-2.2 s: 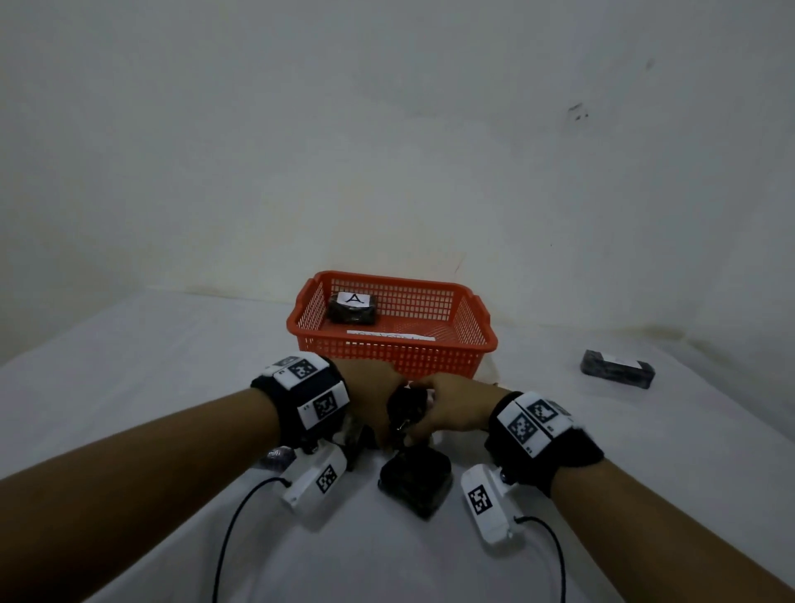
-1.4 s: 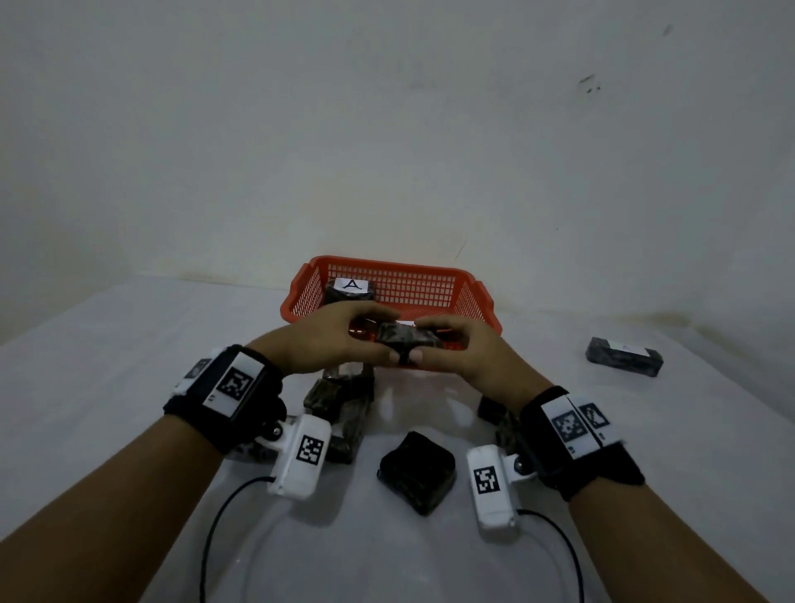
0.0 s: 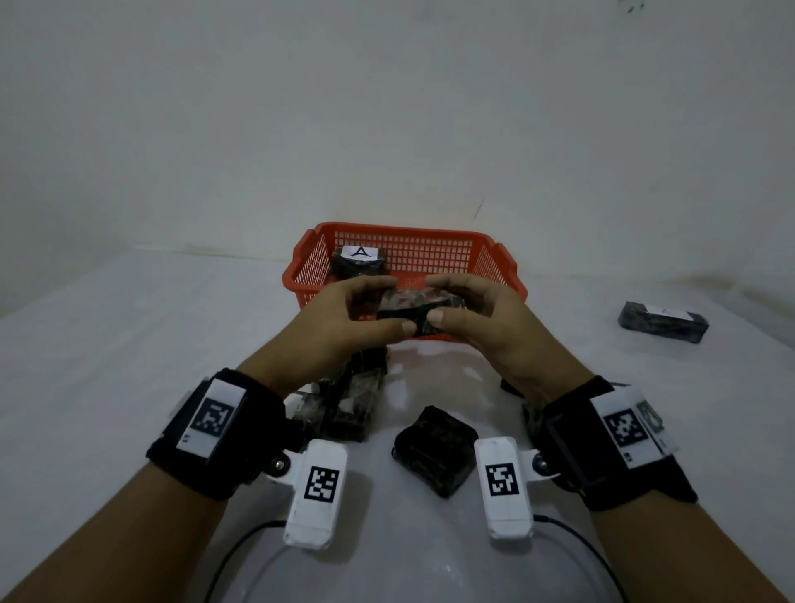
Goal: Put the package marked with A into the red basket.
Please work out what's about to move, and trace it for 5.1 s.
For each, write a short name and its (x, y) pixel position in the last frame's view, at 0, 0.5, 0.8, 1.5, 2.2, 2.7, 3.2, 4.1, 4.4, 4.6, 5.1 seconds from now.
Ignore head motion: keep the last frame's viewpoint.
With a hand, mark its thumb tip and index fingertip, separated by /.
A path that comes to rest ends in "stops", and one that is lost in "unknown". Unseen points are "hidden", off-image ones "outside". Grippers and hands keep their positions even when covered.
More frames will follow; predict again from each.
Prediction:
square dark wrapped package labeled A: (417, 310) (422, 315) (416, 323) (422, 331) (424, 328) (427, 332) (429, 306) (428, 315) (423, 311) (430, 321) (439, 337)
left hand: (417, 328)/(400, 276) (417, 302)/(399, 264) (398, 306)/(400, 281) (412, 321)/(417, 297) (408, 318)/(417, 302) (407, 316)/(414, 296) (433, 328)/(425, 281) (423, 339)/(405, 279) (418, 352)/(396, 267) (431, 331)/(402, 262) (415, 317)/(417, 293)
right hand: (434, 314)/(425, 281) (431, 312)/(428, 289) (431, 303)/(427, 291) (431, 306)/(425, 293) (432, 309)/(428, 305) (436, 303)/(432, 286) (445, 295)/(427, 296) (441, 330)/(434, 290) (434, 321)/(428, 278) (425, 325)/(422, 296) (433, 310)/(428, 313)

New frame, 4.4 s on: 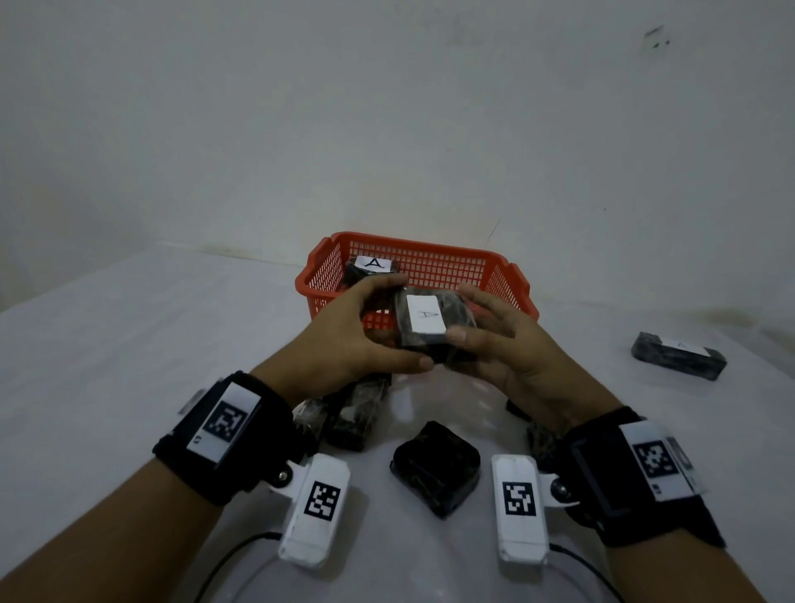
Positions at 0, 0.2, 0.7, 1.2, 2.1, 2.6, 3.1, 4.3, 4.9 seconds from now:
square dark wrapped package labeled A: (435, 323) (441, 335) (449, 351) (436, 332) (433, 320) (430, 334) (439, 334) stops
left hand: (426, 365)/(410, 279) (441, 345)/(416, 275) (426, 330)/(430, 306) (414, 323)/(416, 301) (410, 325)/(406, 293) (415, 320)/(425, 328) (426, 331)/(436, 314) (417, 336)/(426, 297) (423, 345)/(425, 294)
right hand: (445, 335)/(441, 292) (435, 339)/(434, 310) (444, 324)/(439, 327) (434, 355)/(432, 333) (467, 307)/(442, 315) (438, 333)/(435, 323) (458, 333)/(449, 315) (458, 310)/(442, 317) (447, 348)/(451, 300)

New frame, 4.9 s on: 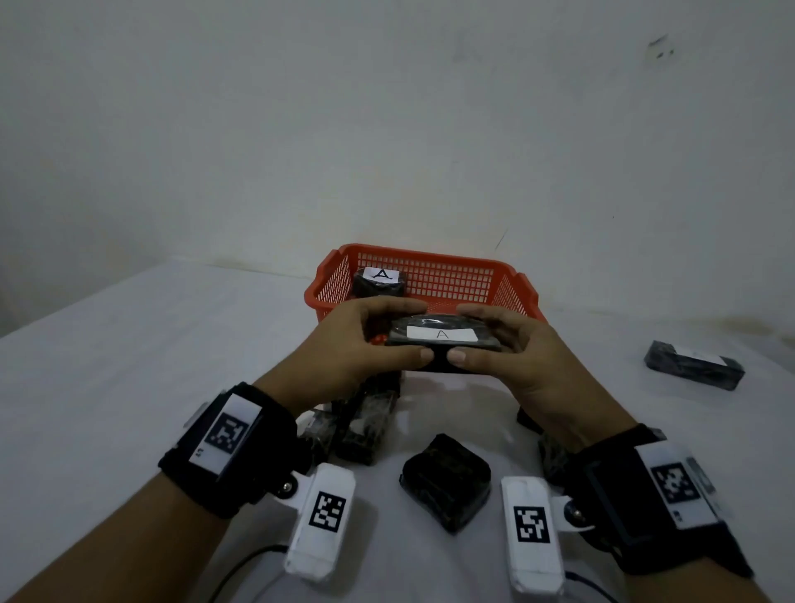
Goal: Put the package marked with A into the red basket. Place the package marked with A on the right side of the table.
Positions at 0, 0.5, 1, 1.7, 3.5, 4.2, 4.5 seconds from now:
square dark wrapped package labeled A: (442, 341) (451, 346) (445, 338) (412, 286) (372, 306) stops
left hand: (430, 357)/(431, 305) (437, 370)/(435, 311) (431, 365)/(432, 305) (371, 247)/(374, 239) (339, 273)/(352, 282) (337, 262)/(337, 274) (326, 259)/(313, 274)
right hand: (454, 360)/(458, 311) (455, 371)/(460, 314) (456, 362)/(464, 308) (428, 287)/(425, 276) (392, 299)/(396, 307) (408, 282)/(414, 288) (378, 257)/(389, 244)

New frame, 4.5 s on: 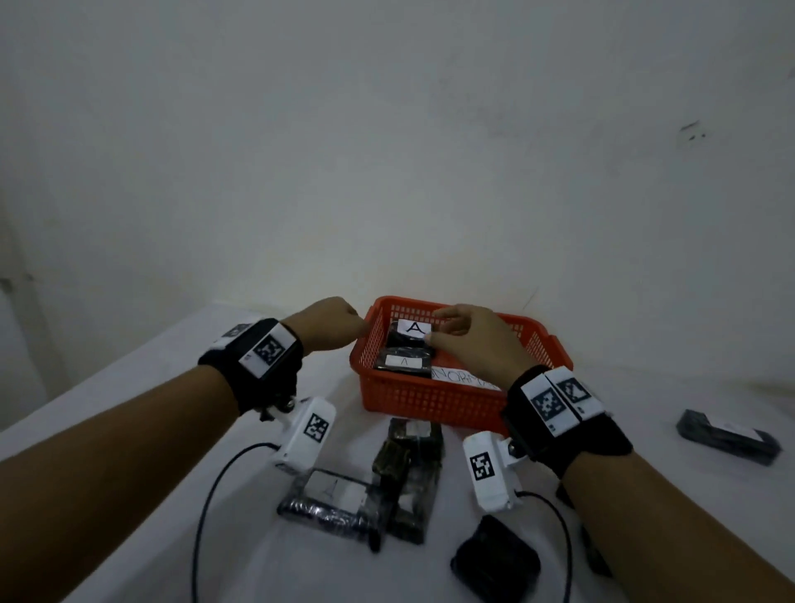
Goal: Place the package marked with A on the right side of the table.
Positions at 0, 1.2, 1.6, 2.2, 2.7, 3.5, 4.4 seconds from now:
long flat dark package labeled A: (333, 505) (350, 431) (413, 376) (503, 366) (509, 382) (504, 398) (512, 391)
left hand: (371, 323)/(356, 334) (328, 487)/(351, 450) (397, 410)/(404, 381) (522, 395)/(515, 378) (527, 413)/(526, 385) (527, 413)/(527, 392) (524, 421)/(521, 389)
right hand: (424, 330)/(432, 313) (347, 490)/(352, 449) (421, 418)/(422, 384) (533, 398)/(525, 381) (571, 416)/(553, 390) (565, 418)/(550, 404) (557, 421)/(548, 398)

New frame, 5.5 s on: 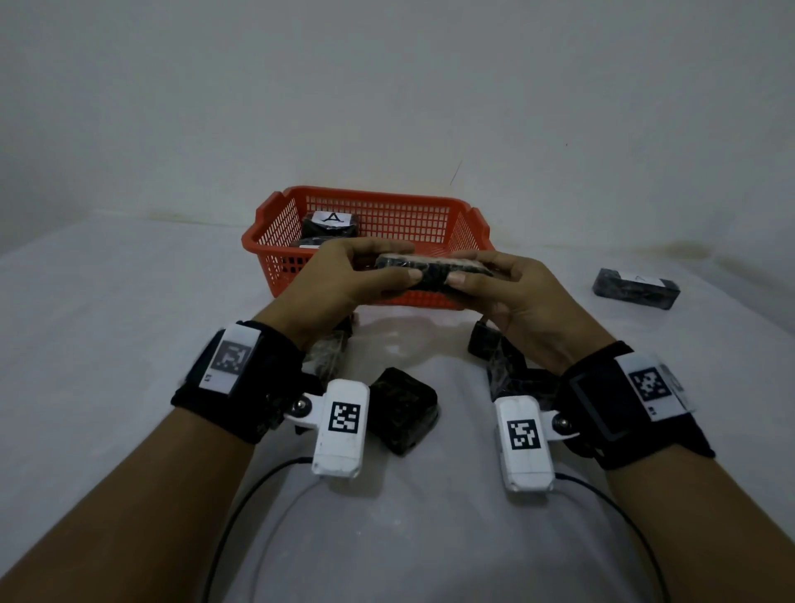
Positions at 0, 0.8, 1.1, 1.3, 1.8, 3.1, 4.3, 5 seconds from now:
long flat dark package labeled A: (434, 271) (436, 280) (432, 267) (438, 264) (438, 258) (439, 272) (453, 271) (448, 268)
left hand: (414, 276)/(414, 252) (411, 265)/(420, 250) (406, 259)/(413, 239) (407, 282)/(407, 252) (418, 288)/(418, 244) (426, 319)/(425, 226) (440, 254)/(451, 269) (433, 267)/(451, 268)
right hand: (456, 280)/(448, 260) (452, 267)/(443, 268) (446, 282)/(448, 251) (454, 271)/(458, 245) (464, 247)/(432, 244) (457, 253)/(442, 252) (474, 260)/(445, 258) (459, 265)/(428, 262)

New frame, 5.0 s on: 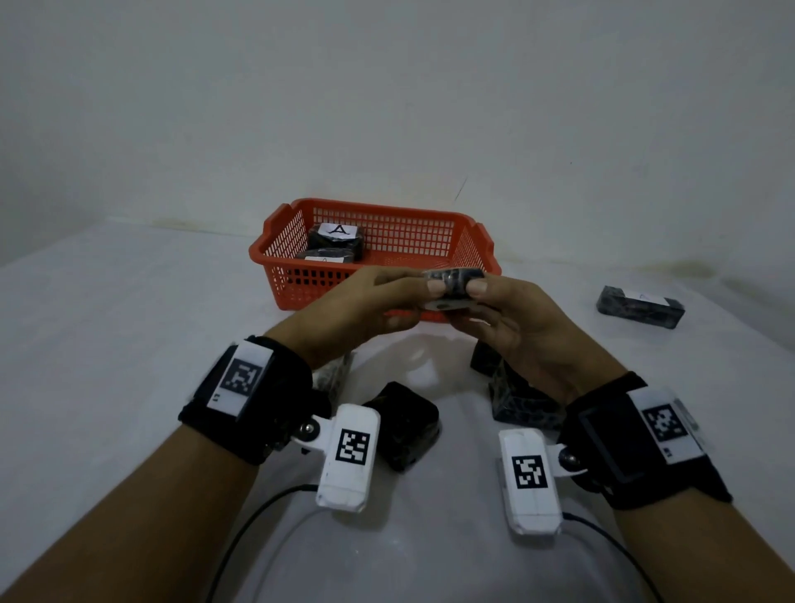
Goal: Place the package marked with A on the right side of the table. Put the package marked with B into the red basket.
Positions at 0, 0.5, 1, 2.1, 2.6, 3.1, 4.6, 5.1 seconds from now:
long flat dark package labeled A: (453, 287) (446, 267) (583, 275) (771, 339) (759, 341) (751, 343) stops
black squarish wrapped package with no visible label: (405, 425) (405, 425) (405, 425) hidden hidden hidden (405, 402) (387, 282)
left hand: (439, 287)/(456, 287) (402, 243)/(444, 273) (546, 255)/(553, 261) unknown
right hand: (465, 285)/(434, 281) (476, 282)/(464, 275) (625, 278)/(601, 284) (787, 334)/outside (773, 338)/outside outside (389, 439)/(409, 406) (391, 293)/(393, 272)

